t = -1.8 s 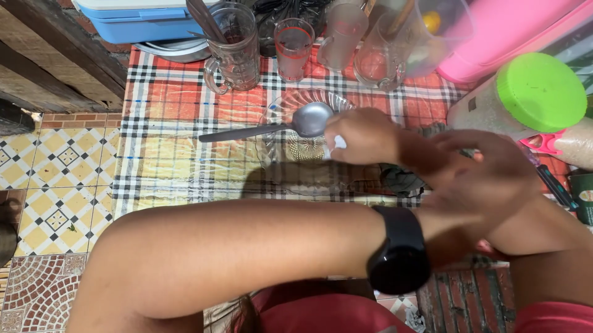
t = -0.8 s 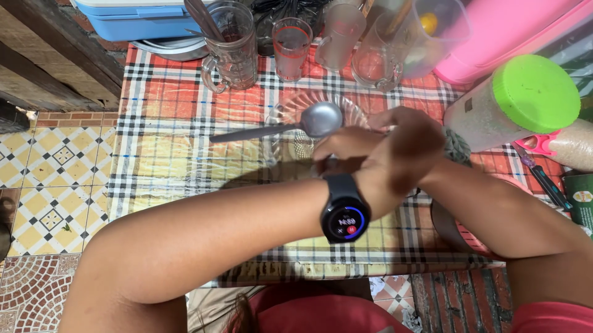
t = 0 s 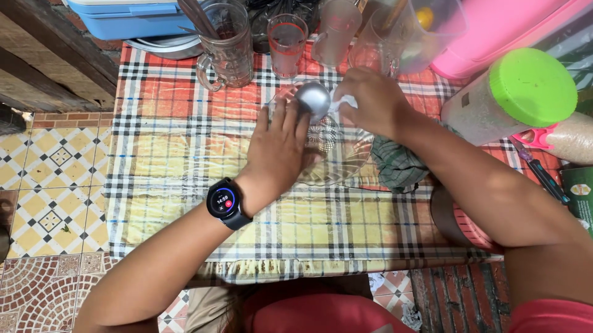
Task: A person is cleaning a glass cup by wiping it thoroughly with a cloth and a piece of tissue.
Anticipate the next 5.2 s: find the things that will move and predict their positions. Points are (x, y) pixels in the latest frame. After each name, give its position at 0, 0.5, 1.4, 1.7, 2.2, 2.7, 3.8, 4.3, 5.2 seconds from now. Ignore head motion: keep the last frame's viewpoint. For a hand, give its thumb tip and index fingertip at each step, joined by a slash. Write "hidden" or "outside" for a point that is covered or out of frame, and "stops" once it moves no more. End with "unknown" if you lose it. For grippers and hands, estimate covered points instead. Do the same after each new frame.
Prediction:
clear glass plate: (318, 137) (301, 144) (211, 146) stops
large metal spoon: (303, 113) (278, 133) (178, 144) (183, 161) stops
crumpled white tissue: (343, 105) (342, 80) (334, 93) (327, 98) (316, 168) (311, 189) (390, 81) (324, 174) (312, 169)
green striped cloth: (400, 164) (400, 164) (400, 164) (400, 164) (400, 164) (400, 164) (429, 155) (405, 130) (363, 119)
plain clear glass mug: (376, 48) (376, 48) (376, 48) (376, 48) (376, 48) (376, 48) (380, 50) (343, 104) (345, 124)
left hand: (319, 154)/(306, 115) (295, 178)/(282, 140) (212, 206)/(183, 150) (233, 212)/(212, 150) (300, 176)/(304, 135) (311, 202)/(313, 165) (402, 73)/(384, 69) (351, 131)/(335, 125) (335, 152)/(319, 155)
right hand: (344, 106)/(339, 101) (354, 89)/(347, 78) (338, 103)/(334, 91) (329, 103)/(323, 94) (305, 152)/(298, 138) (405, 117)/(401, 103) (392, 105)/(396, 93) (389, 99)/(388, 95) (341, 105)/(332, 91)

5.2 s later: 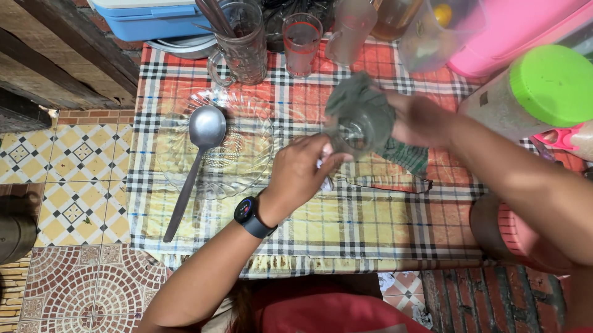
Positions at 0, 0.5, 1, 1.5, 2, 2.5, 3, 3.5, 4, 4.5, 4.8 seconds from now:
crumpled white tissue: (324, 171) (326, 188) (331, 181) (343, 166) (340, 163) (329, 152) (339, 162) (328, 155) (333, 163) (336, 155) (334, 162)
green striped cloth: (378, 122) (391, 132) (374, 117) (405, 120) (388, 95) (378, 117) (365, 107) (362, 99) (363, 102) (356, 107) (362, 93)
plain clear glass mug: (359, 128) (342, 112) (357, 116) (349, 89) (371, 86) (328, 72) (366, 105) (367, 121) (377, 122) (380, 127) (344, 105)
left hand: (348, 154)/(332, 157) (337, 134)/(329, 147) (347, 144)/(334, 138) (349, 104)/(345, 119) (343, 101)/(341, 125) (320, 105)/(316, 127) (349, 134)/(328, 141) (355, 144)/(340, 148) (359, 145)/(338, 145) (364, 146)/(341, 149) (327, 118)/(324, 133)
right hand: (356, 108)/(346, 92) (352, 158)/(360, 120) (352, 70)/(333, 88) (357, 116)/(364, 69) (383, 51)/(363, 52) (380, 88)/(342, 94) (378, 60)/(352, 71) (380, 67)/(351, 77) (373, 110)/(362, 98) (376, 92)/(356, 100) (357, 82)/(342, 70)

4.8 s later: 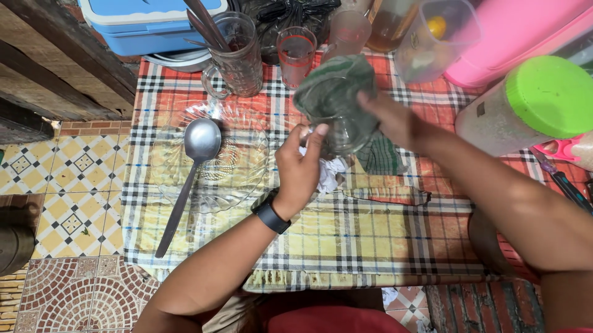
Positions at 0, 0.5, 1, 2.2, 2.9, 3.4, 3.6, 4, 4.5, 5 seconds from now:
crumpled white tissue: (329, 172) (329, 180) (331, 192) (336, 192) (330, 187) (320, 178) (323, 180) (346, 192) (340, 186) (345, 206)
green striped cloth: (347, 104) (331, 106) (343, 106) (343, 110) (353, 128) (347, 119) (350, 116) (354, 125) (363, 110) (343, 128)
plain clear glass mug: (337, 116) (322, 112) (353, 133) (364, 145) (348, 128) (319, 113) (323, 111) (350, 128) (344, 123) (384, 160)
left hand: (321, 128)/(318, 143) (314, 126)/(319, 149) (332, 141)/(326, 162) (330, 138)/(332, 155) (299, 135)/(308, 154) (277, 132)/(296, 151) (278, 132)/(298, 151) (344, 168)/(338, 166) (338, 159)/(334, 153) (364, 185)/(346, 187)
right hand: (350, 93)/(336, 80) (330, 146)/(335, 83) (355, 153)/(338, 102) (356, 142)/(339, 103) (372, 95)/(333, 104) (331, 169)/(352, 85) (335, 168)/(357, 84) (373, 80)/(347, 86) (368, 83)/(361, 77) (343, 104)/(341, 111)

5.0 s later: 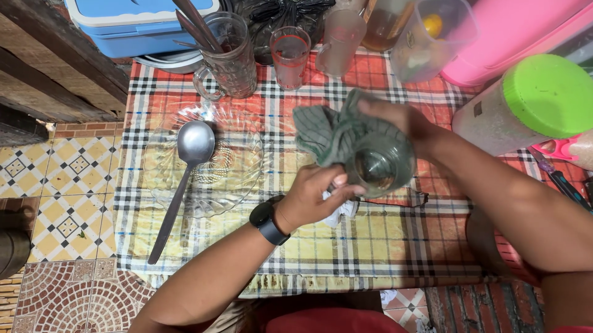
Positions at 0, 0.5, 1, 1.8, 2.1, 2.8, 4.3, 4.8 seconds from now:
crumpled white tissue: (341, 209) (334, 196) (330, 190) (330, 207) (317, 192) (290, 177) (330, 204) (326, 201)
green striped cloth: (338, 130) (340, 126) (338, 115) (333, 128) (345, 125) (337, 117) (336, 119) (339, 114)
plain clear glass mug: (380, 162) (354, 140) (334, 115) (362, 153) (327, 134) (322, 128) (364, 153) (363, 153)
left hand: (359, 187)/(342, 190) (337, 161)/(319, 171) (317, 145)/(316, 155) (350, 180)/(314, 183) (283, 140)/(291, 147) (308, 128)/(324, 136) (327, 154)/(320, 170) (324, 152)/(322, 165)
right hand: (337, 105)/(336, 112) (351, 89)/(335, 99) (327, 157)/(340, 87) (352, 98)/(344, 110) (352, 99)/(336, 98) (331, 176)/(339, 128) (356, 104)/(346, 106) (356, 99)/(343, 104)

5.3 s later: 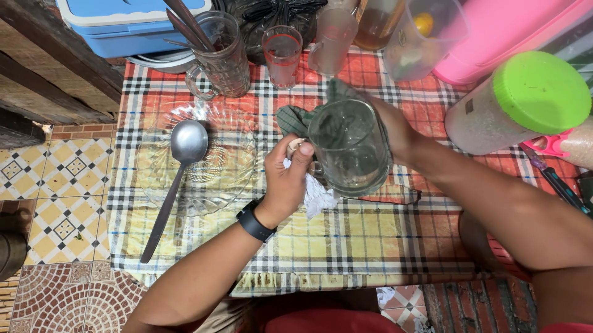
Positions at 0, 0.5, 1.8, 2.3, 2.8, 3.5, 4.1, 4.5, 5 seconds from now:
crumpled white tissue: (318, 196) (310, 184) (320, 191) (327, 180) (317, 195) (316, 191) (327, 209) (319, 201) (321, 198)
green striped cloth: (320, 118) (332, 116) (324, 104) (325, 121) (325, 117) (331, 102) (324, 125) (324, 122) (329, 113)
plain clear glass mug: (350, 147) (328, 132) (343, 136) (334, 130) (337, 133) (332, 134) (353, 149) (342, 144) (326, 125)
left hand: (308, 141)/(309, 151) (286, 127)/(298, 139) (340, 181)/(323, 187) (325, 174)/(313, 180) (338, 182)/(319, 190) (301, 138)/(296, 154) (334, 176)/(318, 185) (304, 145)/(302, 160) (302, 150)/(305, 170)
right hand: (344, 86)/(330, 94) (319, 118)/(324, 82) (354, 94)/(347, 104) (346, 114)/(316, 122) (352, 89)/(318, 98) (334, 122)/(347, 91) (353, 95)/(325, 112) (347, 78)/(319, 109) (332, 142)/(333, 96)

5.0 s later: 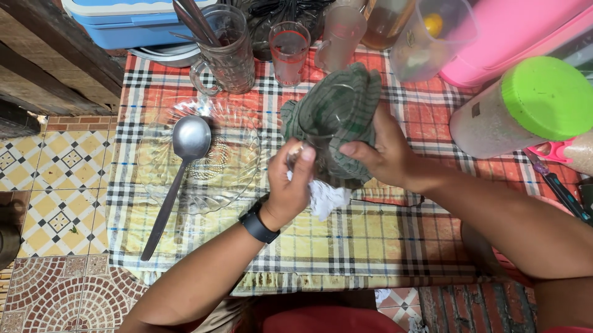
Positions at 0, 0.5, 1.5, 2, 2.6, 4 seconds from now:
green striped cloth: (338, 113) (336, 119) (337, 121) (335, 116) (343, 118) (349, 134)
plain clear glass mug: (335, 125) (354, 142) (318, 117) (318, 117) (341, 126) (340, 140)
left hand: (310, 149)/(312, 169) (337, 165)/(326, 180) (289, 136)/(298, 157) (296, 140)/(303, 160) (323, 155)/(317, 173) (290, 134)/(302, 152)
right hand: (341, 142)/(343, 95) (386, 106)/(356, 93) (323, 159)/(334, 94) (323, 171)/(330, 102) (332, 147)/(345, 97) (368, 82)/(329, 107)

